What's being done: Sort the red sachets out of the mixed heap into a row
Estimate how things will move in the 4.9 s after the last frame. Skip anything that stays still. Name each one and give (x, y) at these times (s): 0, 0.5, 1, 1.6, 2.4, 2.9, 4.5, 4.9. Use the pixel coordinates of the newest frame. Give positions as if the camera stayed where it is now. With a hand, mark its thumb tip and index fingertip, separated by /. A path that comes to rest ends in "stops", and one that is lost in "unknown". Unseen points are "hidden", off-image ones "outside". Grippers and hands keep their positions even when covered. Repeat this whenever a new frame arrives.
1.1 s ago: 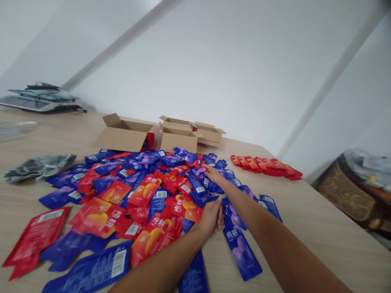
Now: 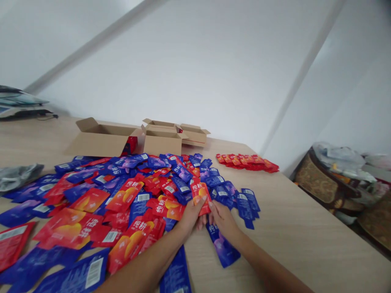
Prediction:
red sachet: (201, 198) (205, 196) (209, 195) (213, 194) (211, 195) (217, 187) hidden hidden
red sachet: hidden hidden hidden hidden hidden hidden (187, 171) (206, 171)
left hand: (207, 196)/(209, 212) (212, 201)/(211, 213) (214, 203)/(215, 213) (213, 202)/(214, 210) (216, 206)/(215, 213) (213, 202)/(215, 212) (213, 204)/(213, 214) (205, 195)/(209, 204)
right hand: (211, 201)/(210, 211) (211, 200)/(212, 208) (214, 198)/(215, 209) (221, 196)/(216, 204) (216, 202)/(212, 207) (223, 191)/(218, 198) (188, 173)/(191, 174) (210, 169)/(209, 173)

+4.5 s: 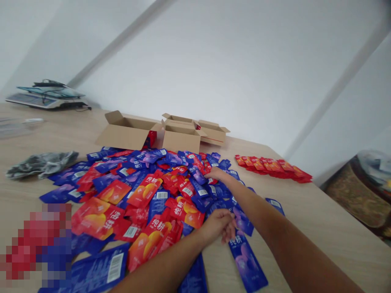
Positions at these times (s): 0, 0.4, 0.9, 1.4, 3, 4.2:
red sachet: (205, 171) (227, 175) (224, 200) (220, 200) (245, 160) hidden
left hand: (237, 215)/(236, 226) (228, 203)/(231, 213) (234, 210)/(232, 218) (228, 203)/(229, 216) (230, 205)/(225, 229) (227, 203)/(227, 220)
right hand: (206, 174)/(209, 175) (232, 173)/(230, 177) (233, 207)/(232, 213) (234, 215)/(230, 211) (244, 163)/(240, 163) unknown

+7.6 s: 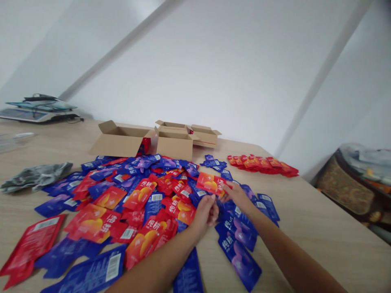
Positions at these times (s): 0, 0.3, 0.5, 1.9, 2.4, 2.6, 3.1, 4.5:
red sachet: (212, 185) (225, 199) (221, 195) (220, 192) hidden hidden hidden hidden
left hand: (214, 196)/(217, 205) (220, 201)/(219, 206) (218, 199)/(218, 206) (220, 200)/(221, 215) (220, 199)/(222, 215) (219, 199)/(221, 215) (219, 198)/(222, 215) (206, 192)/(217, 203)
right hand: (221, 184)/(218, 188) (239, 194)/(241, 203) (234, 194)/(234, 200) (223, 197)/(222, 204) unknown

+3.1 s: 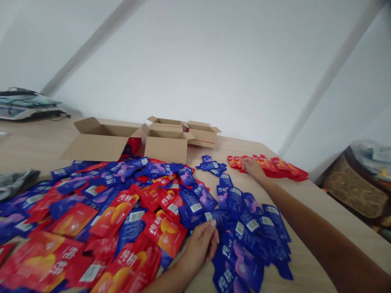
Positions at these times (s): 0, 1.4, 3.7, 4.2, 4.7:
red sachet: hidden (209, 226) (260, 165) hidden hidden
left hand: (215, 220)/(219, 242) (199, 210)/(213, 227) (218, 224)/(217, 259) (214, 224)/(216, 256) (214, 224)/(216, 253)
right hand: (243, 163)/(240, 165) (232, 237)/(224, 235) (258, 162)/(255, 163) (189, 166)/(190, 163) (195, 170)/(197, 171)

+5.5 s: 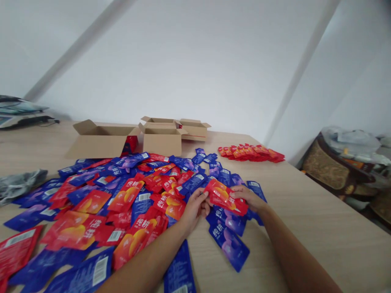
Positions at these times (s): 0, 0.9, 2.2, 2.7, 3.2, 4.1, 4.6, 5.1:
red sachet: (222, 195) (211, 184) (265, 149) hidden hidden hidden hidden hidden
red sachet: (237, 207) (216, 200) stops
red sachet: hidden hidden (186, 175) (186, 175) (186, 175) (185, 181) (184, 179) (202, 180)
left hand: (206, 191)/(209, 194) (211, 194)/(209, 195) (211, 192)/(211, 212) unknown
right hand: (231, 198)/(230, 200) (218, 191)/(217, 197) (272, 149)/(268, 154) unknown

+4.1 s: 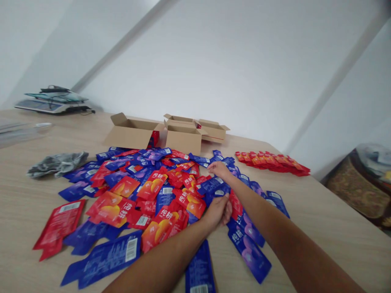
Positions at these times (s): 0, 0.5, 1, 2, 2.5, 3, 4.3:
red sachet: (236, 205) (236, 205) (236, 205) (236, 205) (236, 205) (236, 205) (234, 189)
red sachet: (204, 179) (204, 176) (229, 180) (233, 188) (274, 158) (280, 157) hidden
left hand: (228, 192)/(232, 210) (228, 192)/(231, 209) (221, 186)/(232, 199) (237, 198)/(235, 202) (229, 193)/(229, 210) (228, 192)/(229, 208) (229, 191)/(234, 201)
right hand: (210, 171)/(208, 169) (207, 173)/(205, 173) (248, 173)/(242, 172) (237, 200)/(233, 201) (279, 163)/(277, 170) (284, 155)/(285, 157) (252, 200)/(244, 196)

